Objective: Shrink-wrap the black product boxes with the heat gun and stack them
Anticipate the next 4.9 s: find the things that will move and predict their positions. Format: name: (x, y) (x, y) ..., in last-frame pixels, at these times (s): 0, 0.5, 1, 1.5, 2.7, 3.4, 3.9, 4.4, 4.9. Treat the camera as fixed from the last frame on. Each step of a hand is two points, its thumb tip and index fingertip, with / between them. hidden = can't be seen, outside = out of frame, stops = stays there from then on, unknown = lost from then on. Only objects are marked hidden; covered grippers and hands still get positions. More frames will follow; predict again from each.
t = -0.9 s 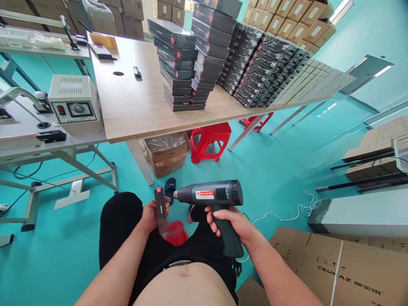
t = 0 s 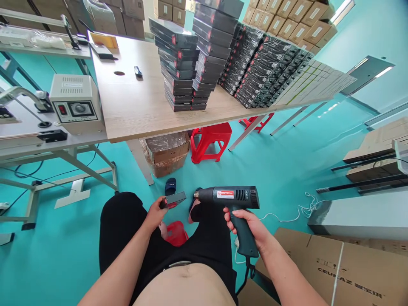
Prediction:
heat gun: (233, 199) (224, 198) (210, 208) (207, 210) (223, 200) (215, 203) (207, 205) (216, 204) (210, 206)
right hand: (233, 212)/(226, 209) (225, 213)/(218, 211) (211, 227)/(204, 222) (204, 231)/(199, 226) (222, 215)/(217, 214) (217, 218)/(211, 215) (203, 226)/(198, 223) (215, 219)/(210, 216) (207, 226)/(202, 222)

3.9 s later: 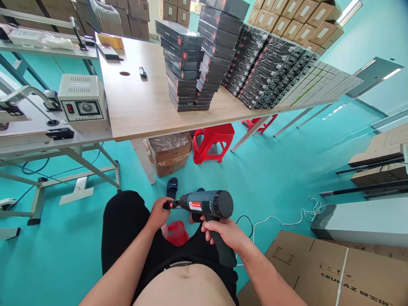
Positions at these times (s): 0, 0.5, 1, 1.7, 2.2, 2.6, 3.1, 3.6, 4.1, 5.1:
heat gun: (208, 205) (216, 204) (211, 206) (211, 206) (221, 195) (203, 207) (209, 222) (214, 193) (200, 195) (206, 206)
black product box: (170, 205) (173, 202) (172, 204) (171, 202) (170, 212) (162, 212) (160, 207) (164, 212) (163, 213) (158, 202)
left hand: (166, 211)/(173, 201) (165, 209)/(171, 199) (166, 209)/(173, 201) (166, 209)/(171, 199) (163, 208)/(164, 203) (156, 203)/(160, 199) (153, 200)/(158, 196) (157, 193)/(171, 198) (160, 196)/(170, 198) (152, 195)/(159, 199)
right hand: (204, 226)/(198, 223) (216, 219)/(211, 216) (207, 225)/(202, 222) (212, 222)/(208, 218) (219, 212)/(211, 210) (203, 231)/(196, 225) (213, 246)/(205, 241) (212, 210)/(206, 208) (203, 216)/(197, 214) (208, 225)/(201, 221)

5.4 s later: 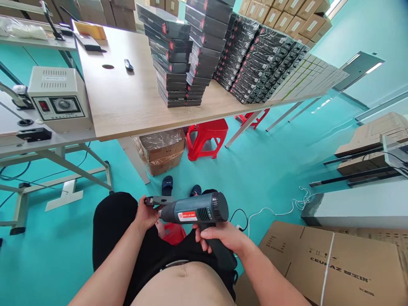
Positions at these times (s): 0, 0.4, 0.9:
heat gun: (201, 211) (219, 202) (216, 198)
black product box: (157, 202) (160, 203) (150, 212)
left hand: (149, 195)/(157, 199) (151, 199)/(157, 196) (155, 196)/(168, 197)
right hand: (203, 231)/(196, 226) (222, 220)/(212, 217) (219, 212)/(212, 211)

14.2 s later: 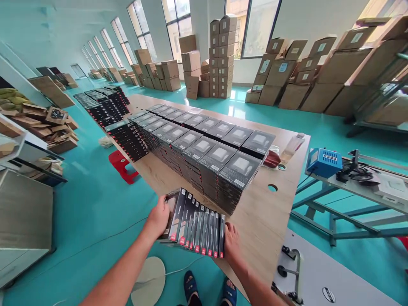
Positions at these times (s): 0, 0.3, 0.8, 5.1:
stack of black product boxes: (196, 225) (199, 224) (209, 226) hidden
left hand: (167, 203)/(169, 195) (171, 203)/(172, 195) (188, 202)/(186, 193) unknown

